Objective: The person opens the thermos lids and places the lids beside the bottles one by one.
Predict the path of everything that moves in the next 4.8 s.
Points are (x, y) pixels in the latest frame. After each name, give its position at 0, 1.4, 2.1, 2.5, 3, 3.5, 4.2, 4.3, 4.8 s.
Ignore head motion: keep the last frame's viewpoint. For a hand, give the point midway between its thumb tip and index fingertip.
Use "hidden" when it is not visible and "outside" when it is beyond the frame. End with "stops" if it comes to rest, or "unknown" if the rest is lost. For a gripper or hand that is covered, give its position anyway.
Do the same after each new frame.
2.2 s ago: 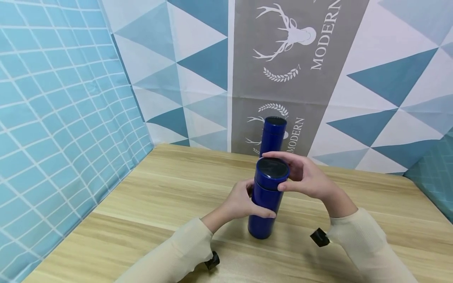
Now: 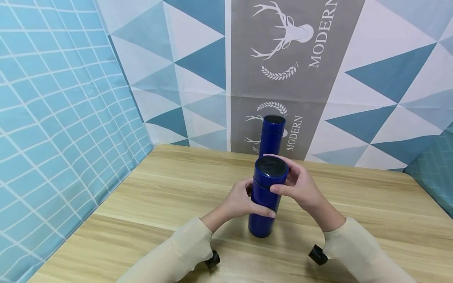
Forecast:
blue thermos bottle body: (263, 210) (263, 210) (264, 211) (263, 210) (263, 211) (264, 209) (264, 208) (264, 207) (259, 199)
blue thermos lid with black top: (270, 171) (271, 172) (271, 172) (270, 172) (270, 171) (272, 168) (274, 164) (275, 162) (288, 157)
left hand: (269, 201) (269, 200) (269, 197) (269, 196) (268, 196) (269, 196) (269, 196) (268, 196) (260, 188)
right hand: (266, 173) (264, 174) (266, 173) (267, 174) (268, 173) (269, 170) (272, 163) (273, 161) (288, 155)

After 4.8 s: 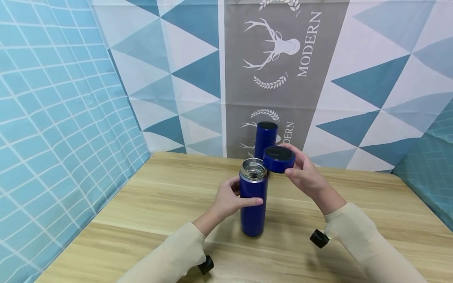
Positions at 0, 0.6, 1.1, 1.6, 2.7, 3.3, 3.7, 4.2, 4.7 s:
blue thermos bottle body: (253, 201) (233, 192) (217, 181) (208, 179) (199, 175) (194, 173) stops
blue thermos lid with black top: (279, 160) (287, 166) (293, 169) (297, 177) (306, 197) (311, 205) stops
left hand: (254, 190) (232, 182) (214, 172) (206, 171) (197, 165) (191, 164) (191, 163) (189, 164) (187, 164)
right hand: (279, 158) (287, 165) (293, 167) (295, 175) (299, 197) (304, 205) stops

